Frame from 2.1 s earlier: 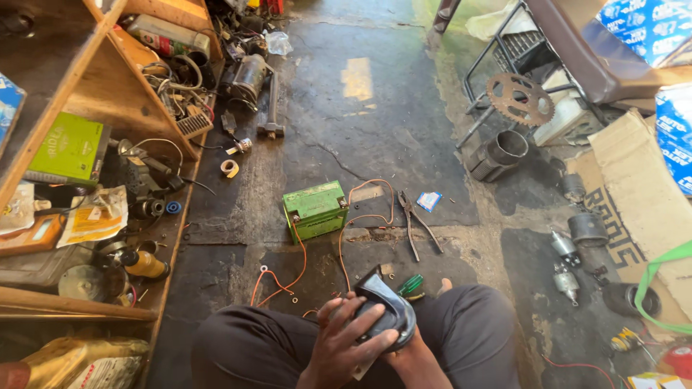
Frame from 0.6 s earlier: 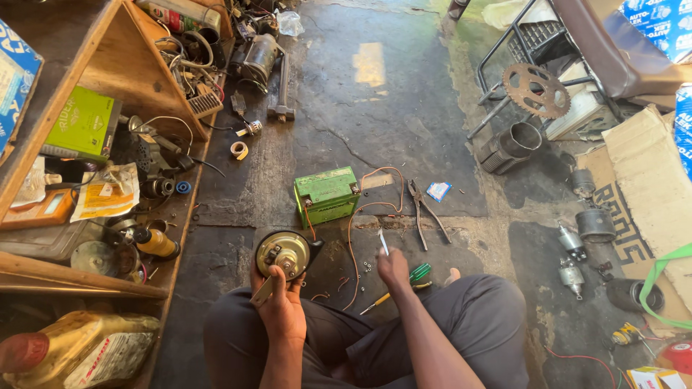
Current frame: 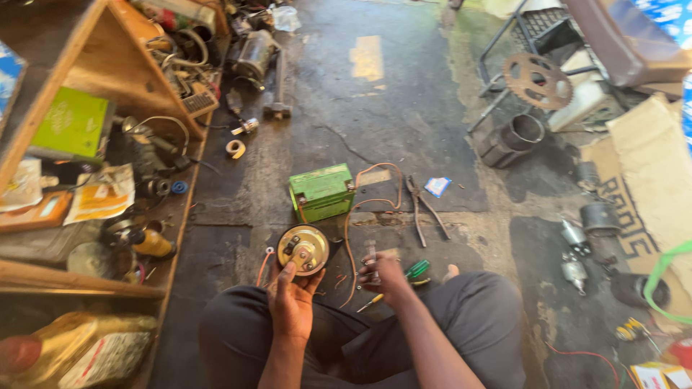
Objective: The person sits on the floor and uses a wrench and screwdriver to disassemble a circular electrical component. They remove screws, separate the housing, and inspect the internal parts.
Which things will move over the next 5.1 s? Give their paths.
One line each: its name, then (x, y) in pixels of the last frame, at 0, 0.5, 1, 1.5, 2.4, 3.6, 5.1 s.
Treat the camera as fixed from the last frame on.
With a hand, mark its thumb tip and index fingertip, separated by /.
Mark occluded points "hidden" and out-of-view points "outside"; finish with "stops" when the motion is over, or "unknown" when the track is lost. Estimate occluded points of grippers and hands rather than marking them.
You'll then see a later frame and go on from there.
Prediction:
black plastic horn housing: (314, 246) (316, 249) (360, 252) (346, 278) (316, 249) (332, 272) (327, 254)
brass horn cover with bracket: (303, 251) (305, 252) (347, 261) (345, 275) (314, 272) (327, 288) (322, 276)
small steel wrench: (372, 256) (380, 250) (384, 243) (384, 240) (345, 298) (353, 316) hidden
left hand: (289, 264)/(290, 246) (292, 265)/(289, 246) (333, 270)/(331, 258) (336, 273)/(337, 262) (304, 266)/(301, 245) (330, 279)/(331, 261) (314, 268)/(312, 249)
right hand: (370, 263)/(365, 260) (372, 248)/(369, 245) (369, 242)/(372, 254) (376, 251)/(369, 240) (357, 308)/(353, 304) (374, 324)/(356, 314) (349, 317)/(340, 316)

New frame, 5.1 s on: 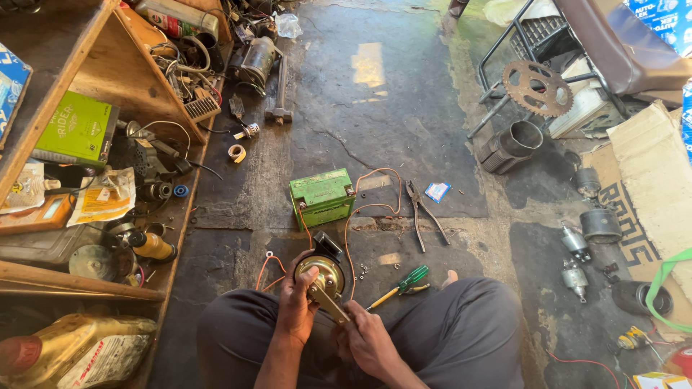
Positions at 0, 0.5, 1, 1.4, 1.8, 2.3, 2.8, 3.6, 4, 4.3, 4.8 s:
small steel wrench: hidden (347, 315) (351, 310) (355, 305) (358, 301) (349, 303) (355, 300) (346, 303) (351, 301) (354, 300) (345, 300)
right hand: (347, 321)/(338, 320) (353, 312)/(355, 316) (348, 312)/(349, 314) (349, 316)/(345, 315) (368, 301)/(365, 301) (355, 310)/(354, 313) (364, 298)/(365, 294) (350, 311)/(351, 311) (356, 306)/(359, 302) (358, 305)/(362, 301) (348, 312)/(348, 303)

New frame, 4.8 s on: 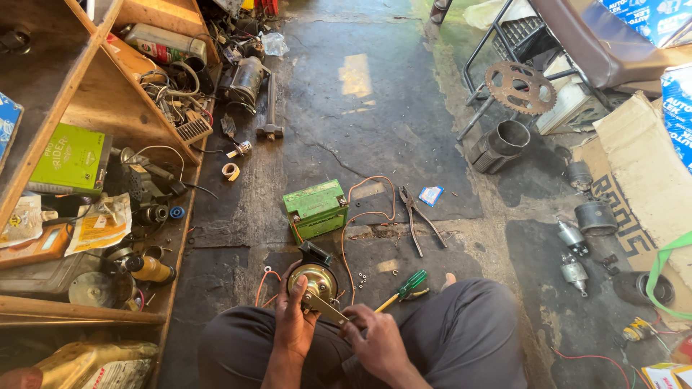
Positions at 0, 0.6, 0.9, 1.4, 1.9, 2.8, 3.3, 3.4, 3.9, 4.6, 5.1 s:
black plastic horn housing: (314, 260) (327, 268) (315, 261) (323, 264) (311, 259) (319, 261) (313, 258) (312, 260) (318, 261) stops
small steel wrench: (341, 309) (354, 308) (345, 309) (347, 308) (345, 306) (365, 288) (345, 308) (344, 308) (346, 316) (344, 308) (352, 296)
left hand: (302, 279)/(300, 262) (317, 286)/(313, 265) (305, 280)/(302, 262) (314, 283)/(309, 263) (302, 279)/(299, 261) (309, 282)/(304, 263) (301, 279)/(299, 261) (300, 280)/(298, 262) (305, 281)/(303, 263) (300, 280)/(300, 262) (306, 280)/(304, 263)
right hand: (343, 321)/(343, 312) (363, 308)/(360, 304) (351, 316)/(352, 310) (356, 314)/(354, 306) (354, 312)/(355, 303) (371, 292)/(374, 287) (350, 315)/(351, 305) (348, 315)/(350, 306) (336, 326)/(339, 309) (347, 314)/(348, 307) (359, 304)/(358, 296)

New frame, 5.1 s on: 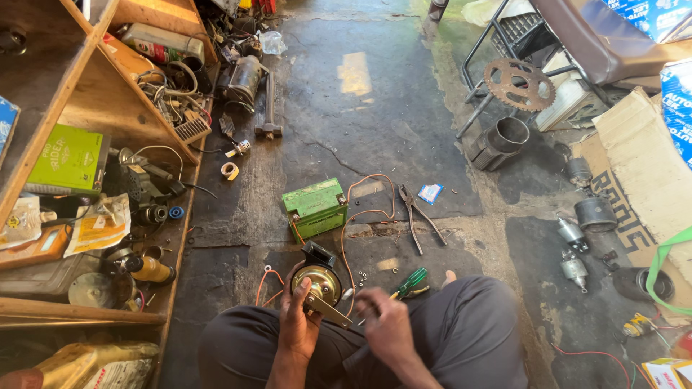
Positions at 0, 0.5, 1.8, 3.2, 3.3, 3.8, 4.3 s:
black plastic horn housing: (317, 260) (334, 267) (333, 266) (314, 262) (326, 270) (400, 330) (343, 285)
brass horn cover with bracket: (316, 287) (330, 292) (329, 291) (312, 287) (327, 291) (338, 299) (347, 307)
small steel wrench: (351, 295) (358, 300) (359, 324) (380, 253) (368, 270) (380, 281) (380, 281)
left hand: (305, 280)/(303, 262) (320, 283)/(321, 266) (319, 283)/(322, 270) (301, 285)/(295, 265) (325, 296)/(314, 272) (382, 348)/(400, 324) (344, 315)/(326, 279)
right hand: (358, 303)/(358, 295) (345, 315)/(357, 293) (353, 314)/(353, 302) (370, 255)/(360, 255) (366, 258)/(350, 261) (374, 283)/(364, 288) (370, 286)/(356, 285)

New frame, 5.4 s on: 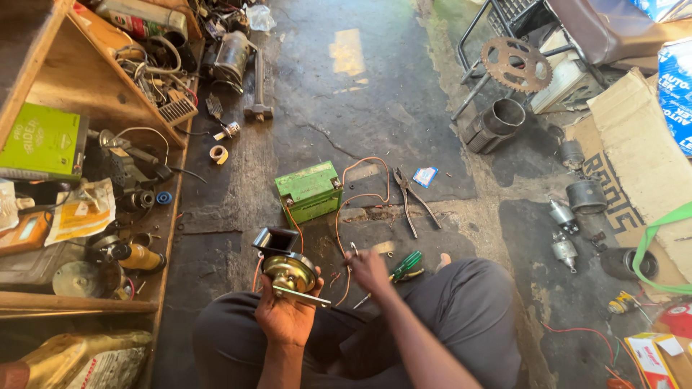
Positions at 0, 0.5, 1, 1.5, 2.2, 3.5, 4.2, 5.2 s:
black plastic horn housing: (279, 246) (274, 243) (270, 241) (275, 242) (302, 271) (296, 263) (296, 270) (307, 279)
brass horn cover with bracket: (290, 274) (283, 274) (281, 270) (284, 269) (300, 267) (312, 279) (344, 250) (379, 239)
small steel wrench: (355, 252) (370, 243) (376, 256) (366, 259) (367, 257) (340, 285) (377, 255) hidden
left hand: (258, 277)/(286, 263) (254, 275)/(280, 260) (253, 273)/(279, 257) (257, 273)/(281, 258) (291, 265)/(299, 255) (279, 264)/(310, 256) (264, 264)/(301, 253) (302, 272)/(310, 261)
right hand: (345, 252)/(344, 262) (360, 252)/(366, 252) (380, 274)/(387, 259) (370, 278)/(381, 265) (352, 261)/(355, 249) (338, 284)/(330, 268) (364, 255)/(366, 241) (395, 239)/(401, 236)

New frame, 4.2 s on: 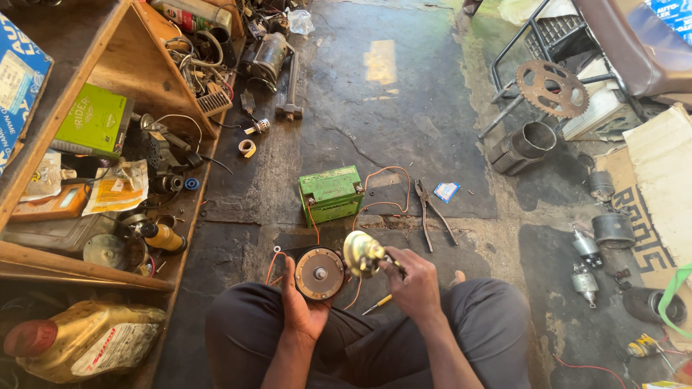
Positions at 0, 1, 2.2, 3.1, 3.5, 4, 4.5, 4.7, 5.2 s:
black plastic horn housing: (315, 269) (323, 279) (318, 269) (321, 280) (320, 244) (344, 243) (343, 249) (342, 248) (337, 245)
brass horn cover with bracket: (364, 254) (396, 252) (414, 258) stops
round metal diaphragm disc: (320, 273) (325, 276) (328, 276) (334, 270) (368, 243) (375, 238) (382, 228) (384, 233) (396, 234)
left hand: (285, 259)/(321, 253) (320, 272)/(328, 262) (301, 264)/(325, 260) (303, 263)/(322, 258) (332, 245)/(322, 240) (357, 252)/(341, 230) (330, 234)/(337, 227) stops
right hand: (382, 263)/(386, 249) (412, 252)/(418, 250) (339, 283)/(333, 272) (344, 264)/(344, 261) (370, 240)/(375, 239) (378, 240)/(385, 239) (385, 242)/(385, 238) (380, 239)/(383, 228) (345, 232)/(349, 221)

